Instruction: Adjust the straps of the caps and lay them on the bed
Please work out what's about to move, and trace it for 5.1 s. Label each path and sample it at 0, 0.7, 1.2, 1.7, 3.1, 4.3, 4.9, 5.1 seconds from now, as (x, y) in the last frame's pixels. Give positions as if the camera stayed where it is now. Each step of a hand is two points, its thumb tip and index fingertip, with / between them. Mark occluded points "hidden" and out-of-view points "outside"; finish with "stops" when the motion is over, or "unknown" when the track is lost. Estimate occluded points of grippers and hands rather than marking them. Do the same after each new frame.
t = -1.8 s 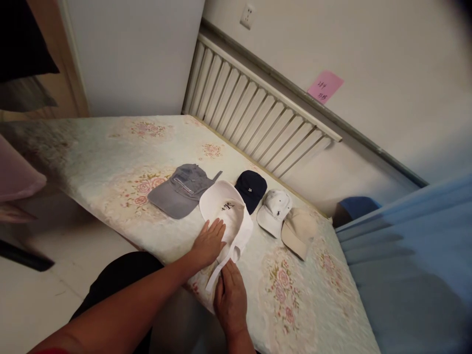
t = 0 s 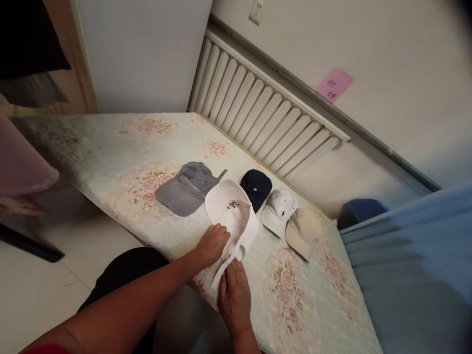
white cap with black embroidery: (232, 214) (231, 214) (231, 213) (232, 214) (240, 231) stops
left hand: (225, 240)/(226, 241) (219, 225)/(223, 227) (216, 220)/(220, 220) (211, 210)/(208, 202) (221, 217)/(220, 212) stops
right hand: (226, 279)/(225, 259) (223, 267)/(218, 249) (212, 250)/(211, 233) (212, 250)/(211, 235) (213, 258)/(216, 240) (207, 248)/(213, 230) (208, 252)/(213, 234) (207, 246)/(213, 229)

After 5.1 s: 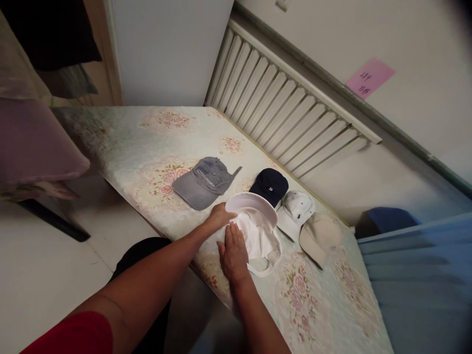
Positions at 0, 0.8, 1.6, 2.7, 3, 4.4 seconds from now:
right hand: (221, 242)/(227, 226) (224, 265)/(230, 246) (220, 253)/(227, 235) (222, 247)/(228, 230) (224, 254)/(229, 235) (231, 278)/(235, 258)

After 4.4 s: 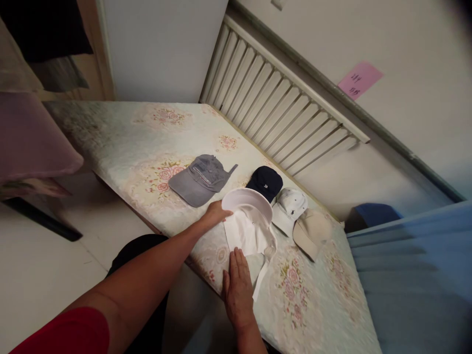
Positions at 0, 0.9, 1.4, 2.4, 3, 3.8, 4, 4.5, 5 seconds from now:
white cap with black embroidery: (249, 225) (247, 224) (241, 213) stops
left hand: (232, 213)/(230, 207) (222, 216)/(221, 210) (234, 263)/(239, 260) (233, 261)/(236, 259) (233, 262)/(236, 260) (233, 262)/(236, 260) (232, 262)/(237, 260) (234, 262)/(235, 261) (239, 263)/(237, 262)
right hand: (227, 272)/(231, 252) (231, 280)/(236, 261) (231, 280)/(237, 260) (233, 284)/(236, 265) (233, 284)/(236, 266) (234, 285)/(235, 267) (233, 284)/(237, 265) (237, 285)/(237, 268) (244, 280)/(246, 261)

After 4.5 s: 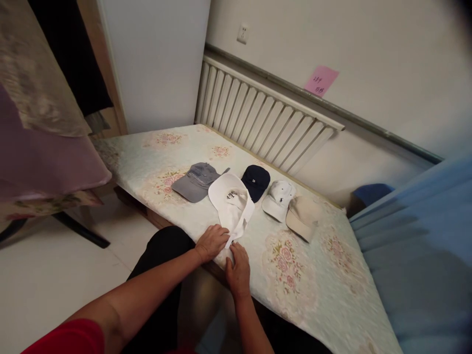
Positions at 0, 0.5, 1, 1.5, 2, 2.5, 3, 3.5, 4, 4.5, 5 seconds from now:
white cap with black embroidery: (231, 203) (230, 203) (230, 202) (231, 204) (233, 209) (236, 219) (239, 229) stops
left hand: (227, 241)/(228, 241) (232, 242)/(231, 242) (231, 237)/(231, 239) (231, 237)/(233, 238) (227, 242)/(230, 243) (229, 254)/(233, 252) (228, 265)/(232, 264) stops
right hand: (231, 259)/(230, 246) (236, 254)/(237, 241) (237, 249)/(237, 240) (237, 245)/(234, 246) (238, 251)/(237, 255) (241, 257)/(241, 260) (245, 258)/(247, 262) (243, 258)/(246, 263) (240, 259)/(241, 262) stops

